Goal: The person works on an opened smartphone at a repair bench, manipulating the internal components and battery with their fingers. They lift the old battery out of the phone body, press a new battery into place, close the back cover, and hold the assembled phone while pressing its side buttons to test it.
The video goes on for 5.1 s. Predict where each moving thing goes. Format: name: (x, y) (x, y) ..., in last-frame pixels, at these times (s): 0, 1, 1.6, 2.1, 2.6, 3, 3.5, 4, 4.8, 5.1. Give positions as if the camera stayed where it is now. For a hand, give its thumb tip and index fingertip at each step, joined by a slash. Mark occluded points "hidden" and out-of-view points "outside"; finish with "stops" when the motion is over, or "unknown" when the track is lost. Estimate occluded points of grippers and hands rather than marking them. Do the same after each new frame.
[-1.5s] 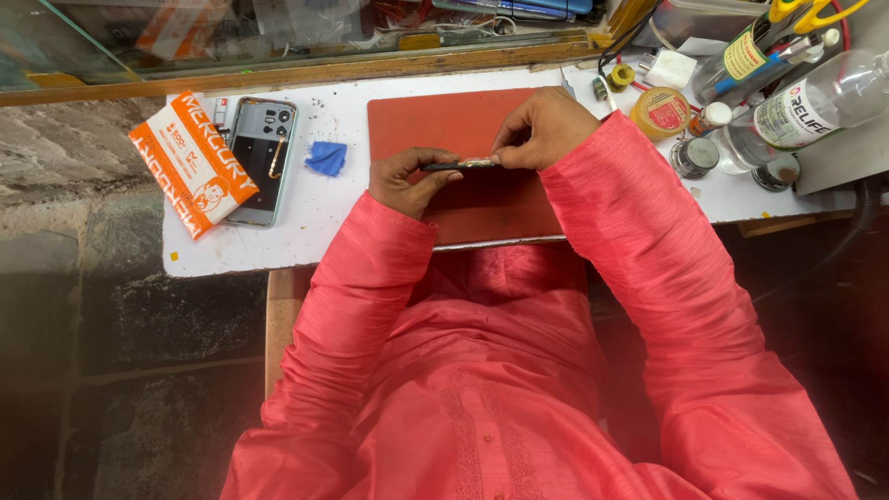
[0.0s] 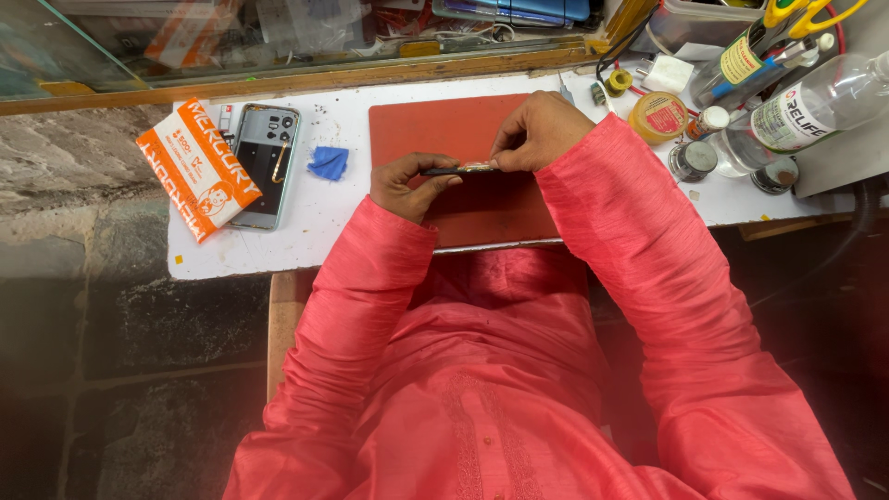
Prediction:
vivo smartphone with printed screen film: (465, 168) (465, 169) (465, 169) (465, 169) (466, 168) (466, 168) (467, 168) (484, 139) (487, 122) (487, 120)
left hand: (454, 180)/(450, 165) (454, 179)/(449, 165) (452, 179)/(449, 165) (452, 179)/(449, 165) (452, 178)/(449, 164) (451, 178)/(448, 164) (451, 179)/(448, 164) (421, 147)/(385, 90) (448, 115)/(486, 111) (451, 108)/(488, 105)
right hand: (498, 164)/(497, 158) (499, 163)/(496, 159) (498, 165)/(495, 159) (497, 165)/(495, 157) (495, 165)/(495, 156) (494, 165)/(495, 155) (497, 170)/(495, 150) (509, 159)/(510, 144) (493, 147)/(492, 130) (502, 138)/(492, 126)

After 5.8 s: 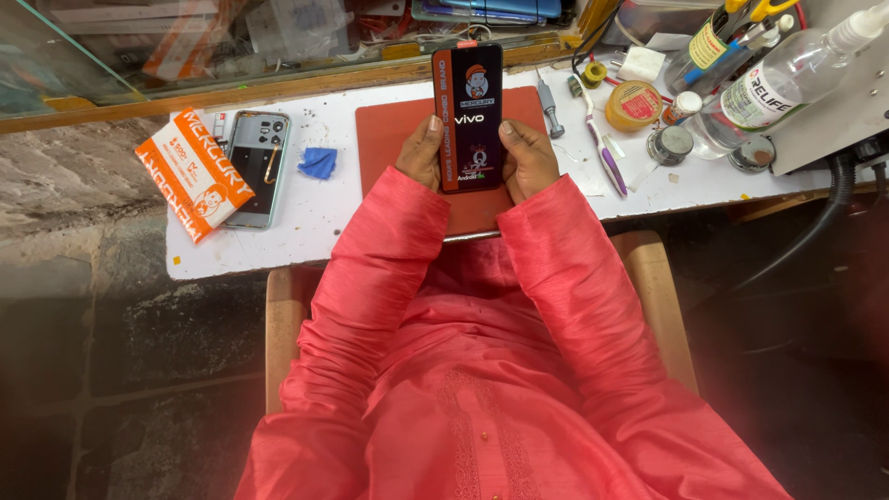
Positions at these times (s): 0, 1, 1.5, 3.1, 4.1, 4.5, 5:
left hand: (435, 105)/(470, 100) (462, 66)/(460, 35) (459, 91)/(462, 59) unknown
right hand: (503, 121)/(480, 122) (481, 142)/(476, 126) (484, 145)/(477, 128) (480, 145)/(474, 127) (558, 88)/(560, 71) (744, 60)/(769, 39) (776, 133)/(802, 124)

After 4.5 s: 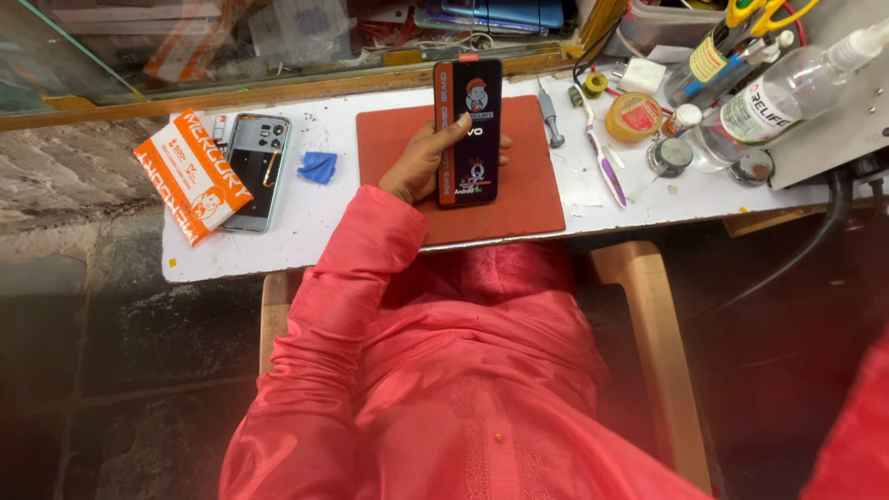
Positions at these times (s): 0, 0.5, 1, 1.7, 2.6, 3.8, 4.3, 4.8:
vivo smartphone with printed screen film: (468, 132) (465, 128) (458, 131) (478, 139) (488, 166) stops
left hand: (465, 113)/(490, 118) (463, 136)/(477, 109) (460, 140)/(460, 118) (475, 155)/(479, 134) (482, 184)/(489, 161) (484, 186)/(491, 162) (485, 186)/(493, 161) (480, 183)/(486, 157)
right hand: (752, 75)/(777, 54) (787, 151)/(813, 142) outside (585, 69)/(588, 58) outside outside unknown

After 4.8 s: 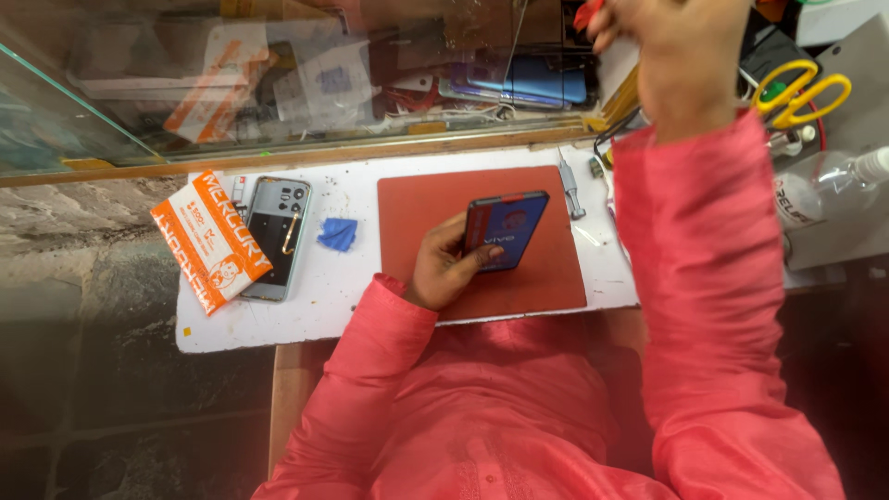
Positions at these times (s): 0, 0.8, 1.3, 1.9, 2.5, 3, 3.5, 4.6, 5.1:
vivo smartphone with printed screen film: (501, 232) (488, 202) (486, 204) (477, 204) (473, 201) (489, 222) (506, 240) (487, 205) (479, 195)
thin red rubber band: (586, 14) hidden hidden hidden hidden hidden hidden (480, 199) (479, 184)
left hand: (495, 251)/(502, 225) (486, 220)/(482, 187) (485, 219)/(482, 194) (475, 219)/(473, 190) (473, 215)/(470, 188) (482, 232)/(491, 211) (495, 254)/(509, 217) (487, 221)/(481, 186) (478, 209)/(469, 186)
right hand: outside (514, 181)/(514, 169) (504, 192)/(505, 163) (516, 166)/(510, 155) (501, 192)/(503, 181) (498, 184)/(490, 179) (568, 142)/(558, 161) (512, 213)/(514, 205) (499, 208)/(510, 169)

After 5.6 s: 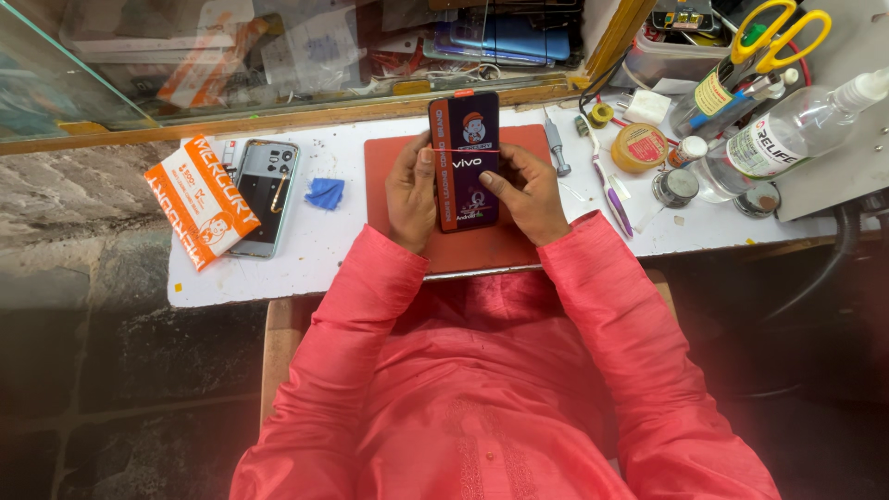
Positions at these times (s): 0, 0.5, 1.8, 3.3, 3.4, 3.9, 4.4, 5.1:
vivo smartphone with printed screen film: (465, 161) (469, 161) (472, 157) (456, 152) (455, 152) (454, 147) (469, 154) (469, 154)
thin red rubber band: (465, 150) (469, 154) (472, 148) (455, 136) (454, 136) (453, 133) (469, 144) (469, 146)
left hand: (425, 153)/(438, 137) (441, 160)/(447, 142) (435, 155)/(445, 134) (435, 179)/(444, 163) (434, 178)/(443, 162) (433, 179)/(440, 158) (445, 185)/(452, 157) (446, 184)/(450, 153)
right hand: (484, 177)/(482, 152) (501, 153)/(487, 148) (490, 178)/(488, 155) (479, 214)/(485, 142) (475, 227)/(484, 143) (472, 224)/(483, 139) (480, 202)/(484, 151) (481, 200)/(483, 151)

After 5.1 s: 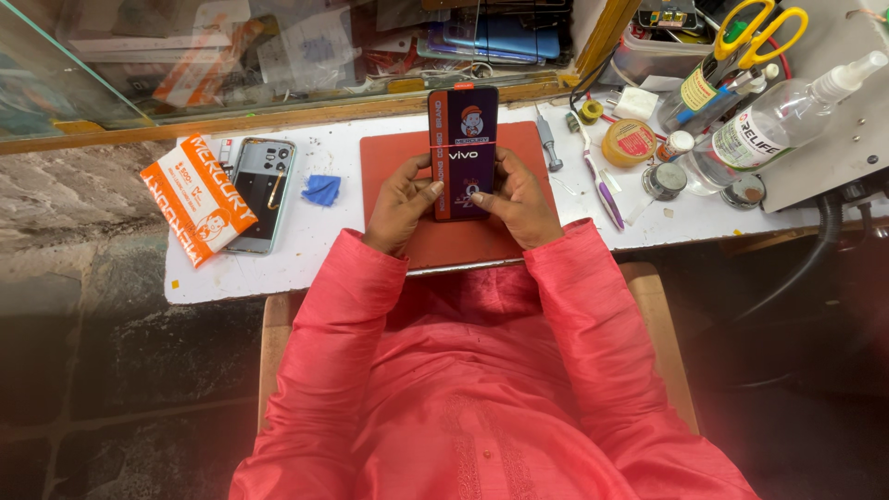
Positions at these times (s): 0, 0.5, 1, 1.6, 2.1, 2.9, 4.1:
left hand: (440, 183)/(444, 151) (439, 178)/(447, 156) (414, 119)/(467, 121) (413, 120)/(475, 123) stops
right hand: (474, 198)/(476, 149) (474, 197)/(474, 149) (473, 197)/(475, 147) (518, 191)/(518, 186) (514, 308)/(524, 306) (506, 303)/(521, 300) (548, 151)/(560, 135)

